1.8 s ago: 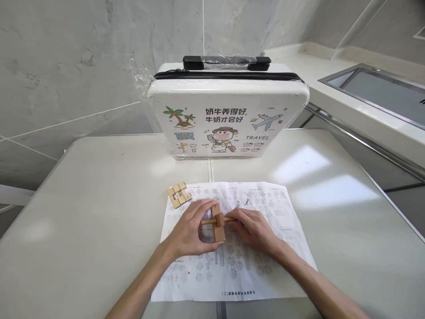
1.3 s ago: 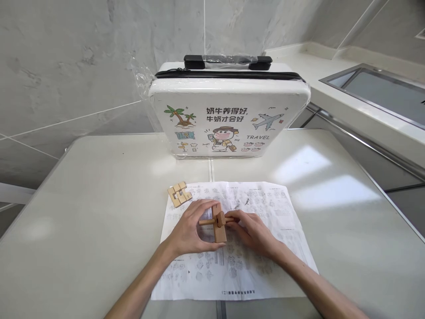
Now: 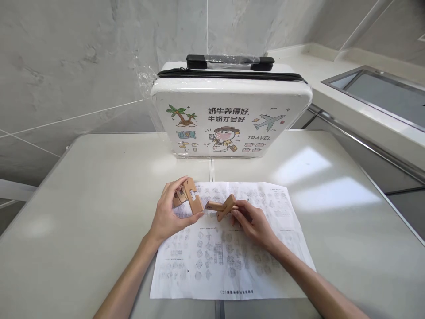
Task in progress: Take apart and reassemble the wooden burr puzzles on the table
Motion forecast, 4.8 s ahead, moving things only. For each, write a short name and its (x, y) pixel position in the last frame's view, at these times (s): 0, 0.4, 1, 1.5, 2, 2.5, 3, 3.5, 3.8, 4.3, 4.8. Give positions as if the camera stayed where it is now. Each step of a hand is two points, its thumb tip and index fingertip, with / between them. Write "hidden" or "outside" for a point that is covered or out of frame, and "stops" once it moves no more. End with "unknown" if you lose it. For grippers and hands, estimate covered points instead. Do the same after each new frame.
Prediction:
brown notched wooden slat: (193, 197) (203, 224) (197, 221) (192, 212) stops
tan notched wooden slat: (221, 207) (225, 200) (224, 201) (218, 211) (216, 236) (215, 235) (214, 234) (212, 231) (212, 229) (212, 227) (201, 233)
wooden slat with oval slot: (226, 207) (230, 202) (229, 202) (224, 213) (219, 239) (234, 241) (233, 243) (231, 240) (231, 237) (233, 234) (233, 217)
left hand: (201, 210)/(188, 179) (205, 238)/(206, 204) (195, 235)/(209, 215) (200, 225)/(199, 214) (201, 229)/(201, 239) (203, 231)/(202, 241) (201, 227)/(201, 237) (199, 223)/(203, 232) (198, 222)/(201, 232) (198, 221)/(199, 232) (190, 215)/(190, 231)
right hand: (234, 211)/(229, 209) (238, 204)/(233, 206) (237, 206)/(232, 207) (232, 215)/(226, 214) (232, 252)/(216, 222) (236, 246)/(232, 231) (233, 243)/(233, 232) (232, 239)/(231, 231) (232, 235)/(231, 230) (232, 234)/(232, 231) (233, 214)/(229, 206)

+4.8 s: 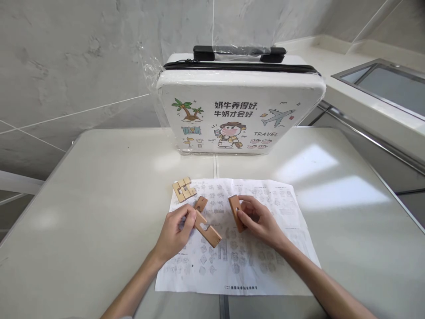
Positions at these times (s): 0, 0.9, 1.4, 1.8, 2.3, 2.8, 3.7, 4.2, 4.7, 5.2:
tan notched wooden slat: (206, 229) (217, 226) (213, 220) (201, 217) (194, 214) stops
wooden slat with oval slot: (238, 214) (230, 212) (224, 228) (209, 228) (199, 227) (200, 225) stops
left hand: (195, 210)/(195, 226) (222, 204)/(215, 206) (193, 184)/(192, 182) (162, 181)/(163, 180) (165, 182)/(166, 181) (166, 182)/(167, 181) stops
right hand: (238, 211)/(234, 202) (232, 216)/(229, 204) (227, 228)/(221, 221) (210, 227)/(208, 222) (201, 226)/(200, 221) (203, 230)/(203, 225) (274, 258)/(270, 263) (275, 256)/(270, 262) stops

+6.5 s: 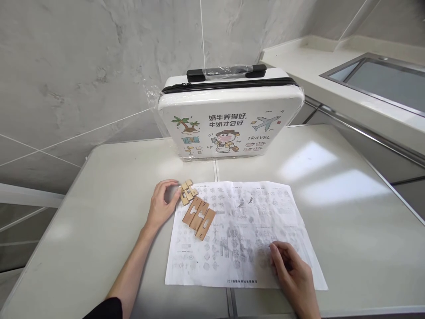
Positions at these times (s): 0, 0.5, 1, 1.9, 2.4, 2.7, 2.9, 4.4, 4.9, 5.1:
pale notched wooden block: (183, 195) (184, 193) (196, 201) (239, 236) (241, 232) (239, 229) (241, 230) (238, 229) (242, 234) (243, 236)
pale notched wooden block: (188, 192) (189, 191) (202, 198) (248, 237) (249, 235) (248, 238) (248, 233) (247, 234) (253, 240) (255, 241)
pale notched wooden block: (193, 189) (194, 187) (208, 195) (255, 237) (263, 235) (258, 236) (252, 241) (238, 220) (242, 226) (242, 227)
left hand: (180, 190)/(178, 186) (195, 195)/(188, 181) (209, 205)/(202, 187) (250, 257)/(248, 222) (253, 255)/(243, 217) (252, 253)/(242, 215) (253, 256)/(243, 218) (250, 249)/(238, 214) (254, 255)/(243, 218) (254, 257)/(243, 220)
right hand: (271, 249)/(270, 254) (273, 248)/(270, 254) (272, 248)/(268, 253) (255, 253)/(255, 240) (266, 250)/(263, 243) (269, 249)/(258, 238) (269, 246)/(256, 236) (247, 245)/(252, 238) (256, 250)/(250, 238) (258, 248)/(250, 237)

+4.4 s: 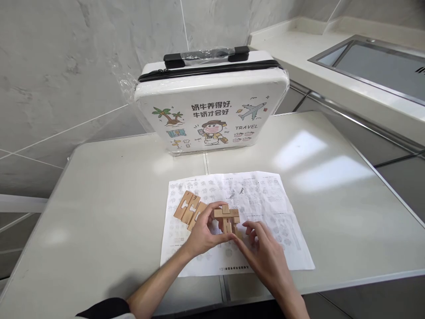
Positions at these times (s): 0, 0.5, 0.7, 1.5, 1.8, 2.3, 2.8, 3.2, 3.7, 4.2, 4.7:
brown notched wooden slat: (183, 205) (183, 205) (183, 205) (183, 205) (183, 205) (183, 205) (183, 205) (183, 205) (183, 205) (183, 205) (198, 208)
tan notched wooden slat: (191, 209) (191, 209) (191, 209) (191, 209) (191, 209) (191, 209) (191, 209) (191, 209) (191, 209) (199, 212) (207, 216)
wooden slat with oval slot: (197, 215) (197, 215) (197, 215) (197, 215) (197, 215) (197, 215) (197, 215) (197, 215) (197, 215) (197, 215) (211, 219)
pale notched wooden block: (226, 222) (231, 226) (232, 227) (234, 235) (235, 238) (232, 238) (234, 235) (273, 187) (272, 181) stops
pale notched wooden block: (235, 225) (241, 230) (243, 232) (244, 233) (241, 238) (239, 237) (238, 235) (273, 188) (271, 183) (274, 181) (274, 181)
pale notched wooden block: (226, 213) (231, 218) (231, 219) (230, 226) (230, 230) (229, 231) (231, 231) (270, 185) (268, 180) stops
left hand: (239, 239)/(227, 206) (243, 245)/(232, 210) (243, 247)/(233, 211) (246, 257)/(240, 219) (247, 263)/(243, 224) (241, 271)/(241, 225) (239, 269)/(240, 215) (239, 249)/(238, 213) (238, 243)/(240, 224) (212, 231)/(212, 212) (216, 235)/(212, 199)
right hand: (236, 236)/(242, 229) (245, 240)/(239, 229) (247, 238)/(239, 228) (249, 240)/(242, 233) (247, 243)/(239, 236) (242, 239)/(238, 240) (246, 232)/(249, 252) (276, 190)/(278, 203) (275, 183)/(279, 198) (269, 235)/(271, 247) (272, 236)/(272, 248)

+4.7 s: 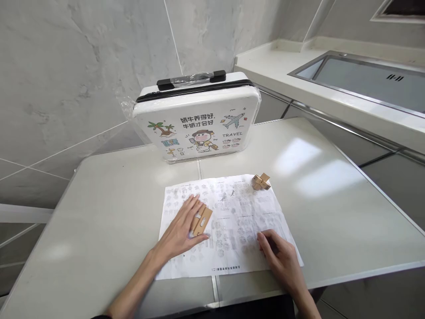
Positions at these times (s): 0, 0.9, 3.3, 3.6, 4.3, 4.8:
brown notched wooden slat: (188, 210) (213, 215) (217, 217) (218, 218) (226, 214) (223, 223)
tan notched wooden slat: (198, 217) (219, 224) (225, 237) (202, 216) stops
wooden slat with oval slot: (203, 222) (226, 231) (218, 240) (202, 219) stops
left hand: (208, 236)/(204, 202) (218, 228)/(216, 223) (213, 228)/(222, 238) (199, 219)/(205, 228) (201, 219)/(209, 225) (203, 221)/(211, 227)
right hand: (259, 235)/(261, 248) (227, 240)/(229, 217) (222, 270)/(229, 219) (229, 229)/(222, 214) (238, 218)/(231, 211) (235, 223)/(233, 220)

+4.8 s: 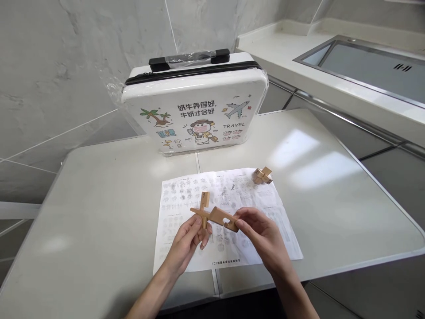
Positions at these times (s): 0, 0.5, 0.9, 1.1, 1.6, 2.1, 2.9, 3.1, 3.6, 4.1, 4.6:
brown notched wooden slat: (224, 220) (221, 228) (216, 233) (217, 233) (214, 230) (216, 230) (231, 209) (251, 198) (265, 194) (243, 183) (241, 173)
tan notched wooden slat: (204, 210) (210, 213) (217, 223) (219, 226) (218, 228) (220, 230) (232, 212) (252, 199) (266, 196) (243, 185) (242, 174)
wooden slat with oval slot: (202, 213) (205, 218) (221, 235) (223, 235) (222, 231) (224, 231) (234, 213) (253, 202) (267, 198) (245, 187) (242, 176)
left hand: (202, 217)/(211, 223) (208, 224)/(218, 227) (212, 235)/(230, 235) (216, 241)/(230, 240) (215, 241)/(218, 257) (219, 242)/(222, 259) (209, 231)/(212, 250) (201, 225)/(199, 237) (169, 200)/(169, 210) stops
right hand: (237, 220)/(235, 216) (235, 225)/(233, 223) (230, 228)/(229, 226) (230, 228)/(230, 226) (227, 237)/(223, 225) (227, 234)/(219, 223) (236, 219)/(233, 224) (255, 207)/(252, 211) (267, 203)/(265, 207) (245, 191)/(247, 195) (243, 179)/(245, 186)

